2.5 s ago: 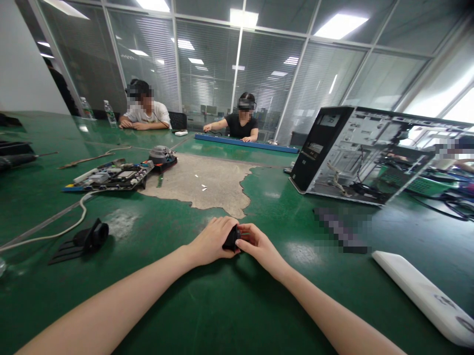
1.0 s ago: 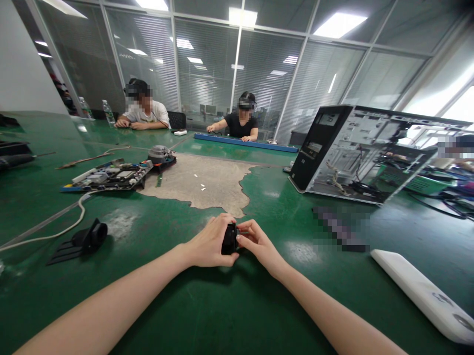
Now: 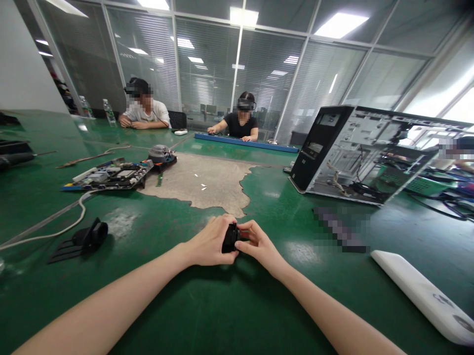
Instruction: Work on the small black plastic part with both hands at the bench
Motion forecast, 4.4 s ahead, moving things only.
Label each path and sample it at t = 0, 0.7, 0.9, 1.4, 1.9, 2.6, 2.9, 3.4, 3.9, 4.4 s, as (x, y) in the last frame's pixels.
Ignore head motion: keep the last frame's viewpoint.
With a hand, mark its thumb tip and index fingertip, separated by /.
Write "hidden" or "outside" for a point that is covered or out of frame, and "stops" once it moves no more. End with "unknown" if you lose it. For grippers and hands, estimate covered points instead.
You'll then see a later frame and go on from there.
left hand: (234, 253)/(239, 225) (234, 252)/(240, 226) (234, 253)/(240, 225) (234, 254)/(241, 228) (239, 255)/(233, 222) (242, 250)/(235, 226) (242, 246)/(236, 227) (244, 243)/(242, 227) (243, 237)/(247, 225) (240, 256)/(246, 226)
right hand: (238, 244)/(241, 232) (238, 242)/(240, 232) (245, 237)/(248, 226) (236, 242)/(240, 231) (238, 238)/(239, 230) (240, 243)/(239, 231) (242, 241)/(239, 231) (243, 240)/(238, 233) (243, 235)/(242, 232) (241, 240)/(243, 232)

